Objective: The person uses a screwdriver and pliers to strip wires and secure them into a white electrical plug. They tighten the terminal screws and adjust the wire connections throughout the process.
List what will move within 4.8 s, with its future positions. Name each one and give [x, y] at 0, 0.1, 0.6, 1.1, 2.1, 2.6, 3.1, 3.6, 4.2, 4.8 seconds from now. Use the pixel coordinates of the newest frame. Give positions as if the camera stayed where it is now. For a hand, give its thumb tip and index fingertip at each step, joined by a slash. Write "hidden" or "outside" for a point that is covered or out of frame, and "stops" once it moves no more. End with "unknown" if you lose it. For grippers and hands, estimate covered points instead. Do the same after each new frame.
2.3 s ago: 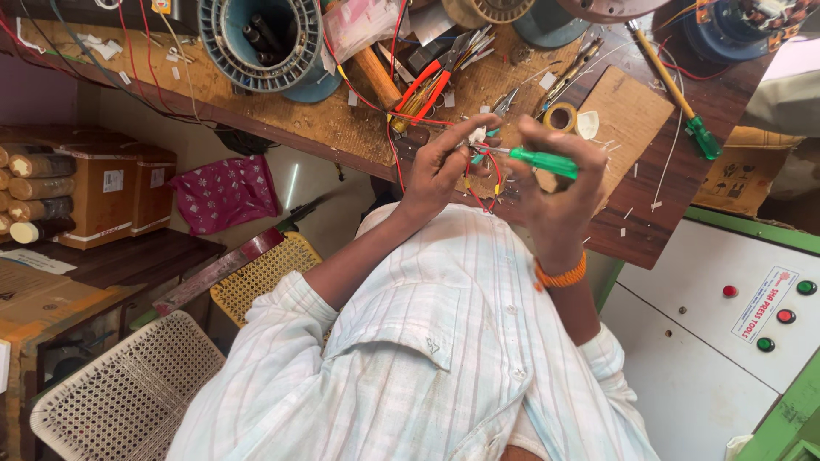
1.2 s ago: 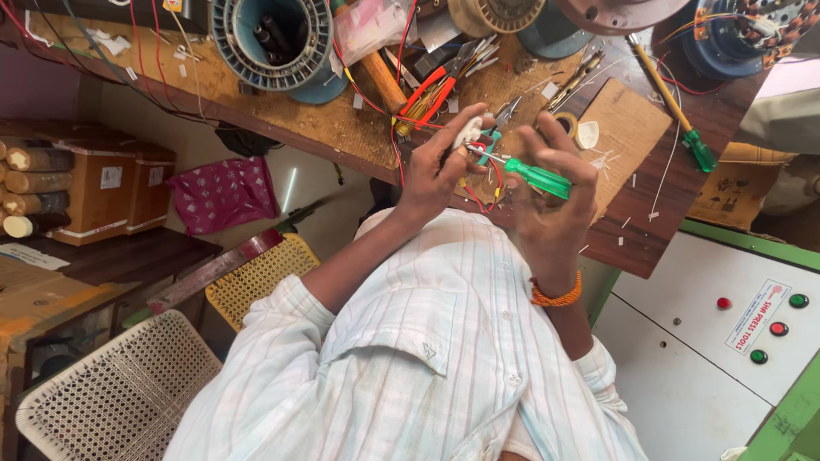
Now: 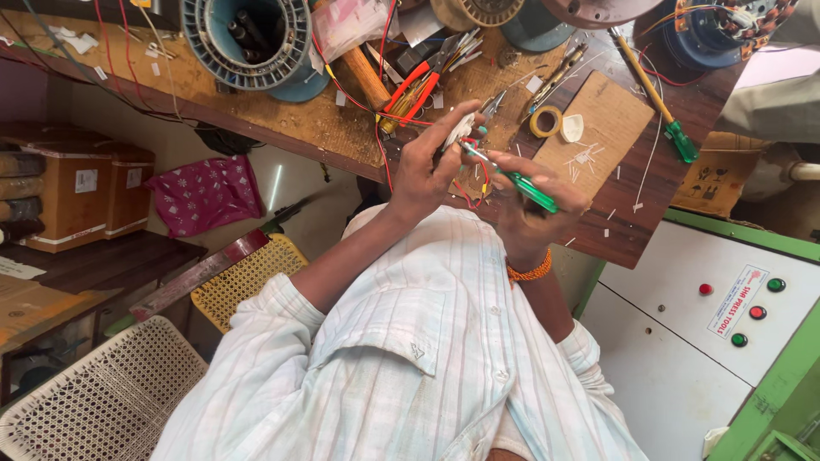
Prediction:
white electrical plug: [460, 131] [467, 135] [453, 115] [466, 82] [415, 98] [395, 138] [401, 191] [403, 191] [420, 207] [423, 205]
small green-handled screwdriver: [523, 186] [527, 176] [525, 138] [509, 96] stops
red and black wire with yellow tape: [484, 188] [486, 186] [455, 155] [472, 120] [424, 120] [412, 151] [416, 185] [417, 185] [433, 191] [455, 170]
left hand: [456, 147]/[473, 104] [460, 152]/[482, 115] [450, 100]/[446, 63] [481, 78]/[468, 35] [392, 72]/[396, 35] [377, 100]/[428, 108] [410, 196]/[421, 173] [420, 197]/[424, 160] [436, 209]/[431, 178] [416, 209]/[431, 167]
right hand: [493, 178]/[540, 176] [506, 167]/[551, 173] [556, 117]/[537, 114] [497, 147]/[481, 138] [430, 125]/[434, 123] [410, 156]/[414, 147] [412, 186]/[419, 180] [417, 178]/[430, 173] [437, 179]/[452, 177] [465, 172]/[440, 175]

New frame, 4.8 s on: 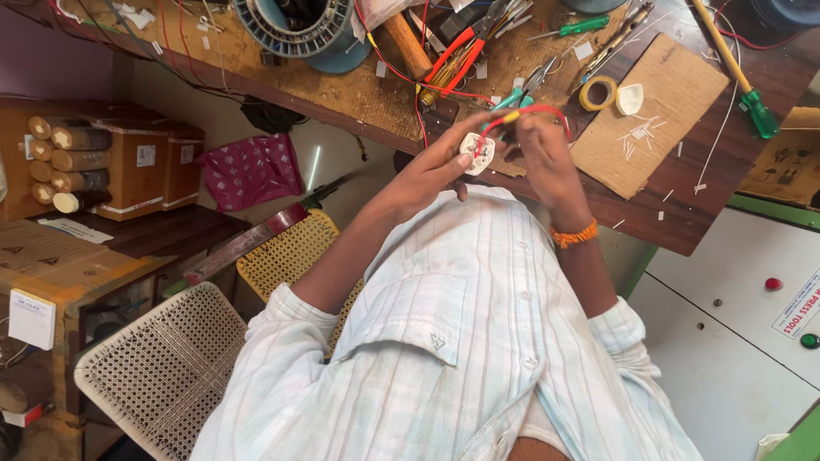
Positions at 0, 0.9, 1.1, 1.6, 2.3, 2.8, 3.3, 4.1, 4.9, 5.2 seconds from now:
white electrical plug: [477, 154] [485, 166] [484, 176] [485, 171] [482, 149] [487, 152] [479, 146] [462, 164] [469, 162] [469, 171]
red and black wire with yellow tape: [511, 118] [540, 141] [541, 149] [549, 147] [544, 119] [557, 118] [547, 121] [524, 143] [543, 148] [540, 159]
left hand: [471, 156]/[486, 116] [495, 172]/[502, 148] [499, 182]/[504, 154] [497, 176]/[498, 143] [480, 157]/[496, 131] [488, 163]/[504, 136] [486, 153]/[495, 128] [469, 169]/[482, 154] [475, 167]/[482, 142] [473, 171]/[483, 138]
right hand: [522, 121]/[495, 126] [522, 140]/[509, 142] [527, 147]/[508, 148] [537, 145]/[517, 152] [532, 121]/[512, 126] [546, 124]/[523, 132] [506, 138]/[511, 130] [524, 152]/[512, 140] [514, 170]/[521, 139] [500, 174]/[502, 151]

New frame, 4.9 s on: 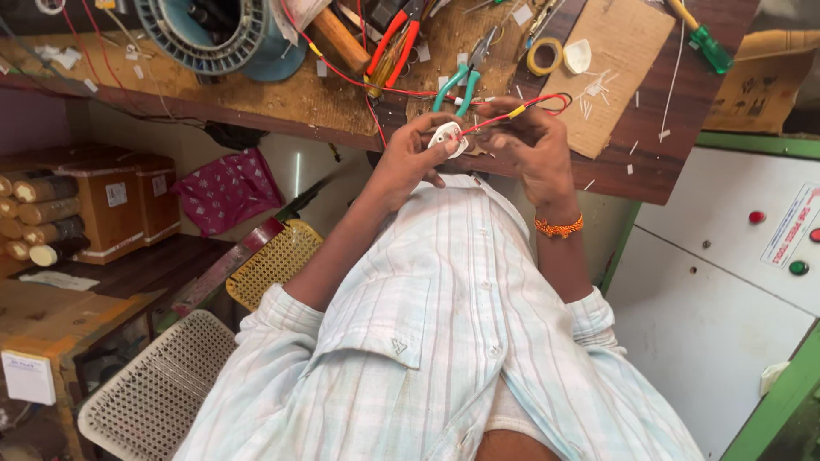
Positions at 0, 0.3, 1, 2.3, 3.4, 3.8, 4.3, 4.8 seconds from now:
white electrical plug: [447, 140] [449, 148] [433, 131] [428, 163] [311, 167] [271, 169] [349, 231] [340, 161]
red and black wire with yellow tape: [516, 113] [515, 125] [502, 116] [472, 145] [447, 115] [429, 129] [372, 180] [390, 166]
left hand: [454, 143]/[457, 118] [453, 147]/[457, 113] [471, 136]/[465, 122] [444, 116]/[441, 109] [365, 112]/[369, 115] [369, 174]/[381, 180] [376, 161]/[400, 151] [338, 162]/[356, 137]
right hand: [492, 140]/[494, 108] [480, 145]/[478, 123] [491, 118]/[484, 120] [447, 141]/[453, 119] [451, 121]/[457, 111] [442, 112]/[443, 109] [398, 190]/[404, 171] [398, 162]/[398, 155]

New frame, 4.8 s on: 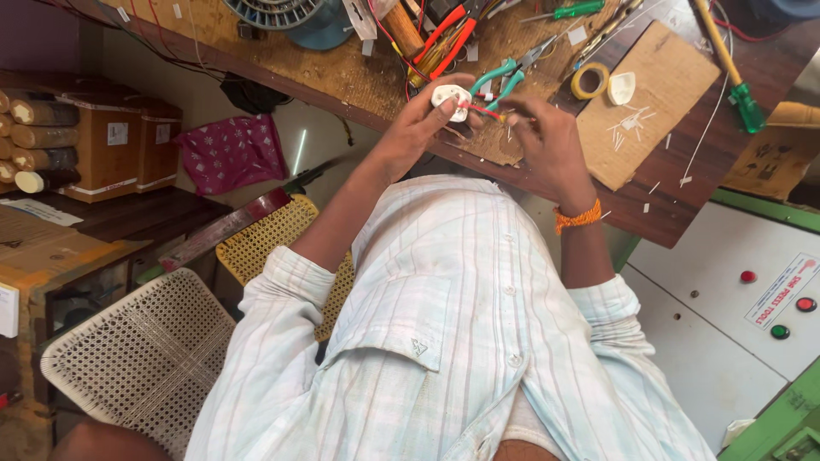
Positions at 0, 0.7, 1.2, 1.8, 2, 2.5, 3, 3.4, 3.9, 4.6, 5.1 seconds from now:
white electrical plug: [450, 101] [475, 105] [493, 119] [481, 115] [475, 114] [488, 125] [495, 121] [478, 104] [482, 106] [480, 100] [472, 97]
red and black wire with yellow tape: [501, 118] [504, 129] [515, 134] [500, 136] [493, 134] [500, 143] [507, 136] [495, 121] [505, 117] [505, 112] [495, 109]
left hand: [453, 100]/[471, 79] [465, 99]/[488, 91] [487, 119]/[500, 104] [464, 104]/[492, 83] [459, 108]/[488, 84] [477, 123]/[500, 99] [487, 123]/[504, 107] [467, 100]/[484, 79] [475, 108]/[489, 87] [468, 98]/[492, 74] [468, 99]/[484, 74]
right hand: [510, 116]/[507, 111] [494, 125]/[490, 125] [512, 133]/[512, 138] [495, 148]/[504, 128] [495, 142]/[499, 130] [502, 143]/[503, 147] [505, 138]/[511, 148] [502, 124]/[499, 120] [507, 118]/[511, 121] [505, 116]/[509, 98] [499, 113]/[501, 108]

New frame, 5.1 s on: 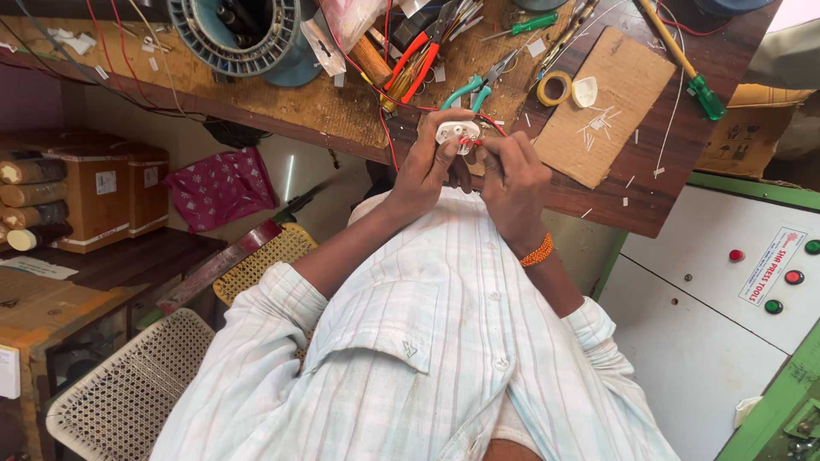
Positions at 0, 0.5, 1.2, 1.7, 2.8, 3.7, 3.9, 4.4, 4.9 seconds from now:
white electrical plug: [457, 136] [439, 127] [404, 141] [276, 184] [166, 354] hidden hidden [181, 257] [321, 178]
red and black wire with yellow tape: [479, 145] [473, 144] [453, 174] [390, 188] [327, 304] [234, 177] [243, 193] [328, 169] [395, 141]
left hand: [454, 139]/[466, 113] [430, 124]/[447, 108] [427, 152]/[428, 132] [326, 198]/[309, 159] [218, 352]/[169, 310] [11, 304]/outside [27, 303]/outside [225, 237]/[190, 213] [339, 169]/[321, 149]
right hand: [483, 147]/[485, 144] [480, 154]/[480, 139] [468, 173]/[475, 158] [525, 155]/[520, 149] [360, 124]/[332, 115] [383, 170]/[360, 145] [406, 169]/[387, 159] [446, 204]/[437, 196] [474, 144]/[484, 125]

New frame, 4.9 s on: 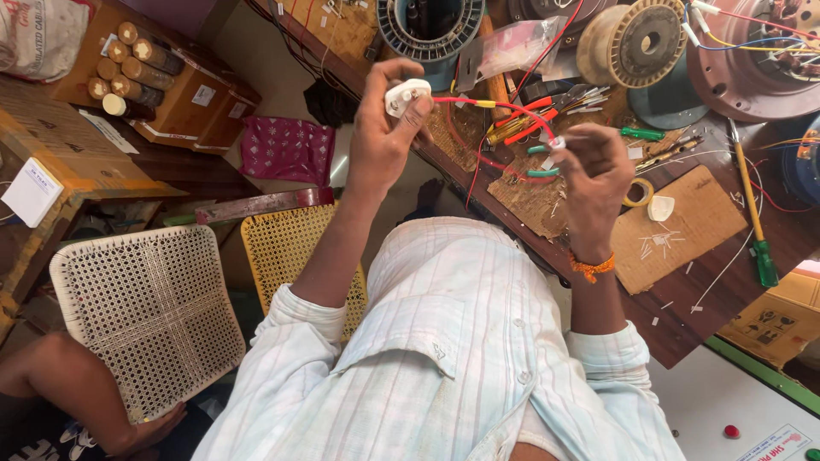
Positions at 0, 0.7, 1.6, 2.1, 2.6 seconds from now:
white electrical plug: [407, 97] [479, 146] [512, 175] [507, 195] [545, 216]
red and black wire with yellow tape: [486, 104] [511, 219] [524, 259] [536, 265] [537, 281]
left hand: [429, 94]/[421, 73] [478, 147]/[481, 128] [506, 176]/[518, 166] [503, 190]/[512, 184] [552, 207]/[556, 167]
right hand: [550, 150]/[568, 135] [499, 162]/[503, 149] [533, 187]/[531, 201] [523, 207]/[530, 212] [552, 217]/[550, 231]

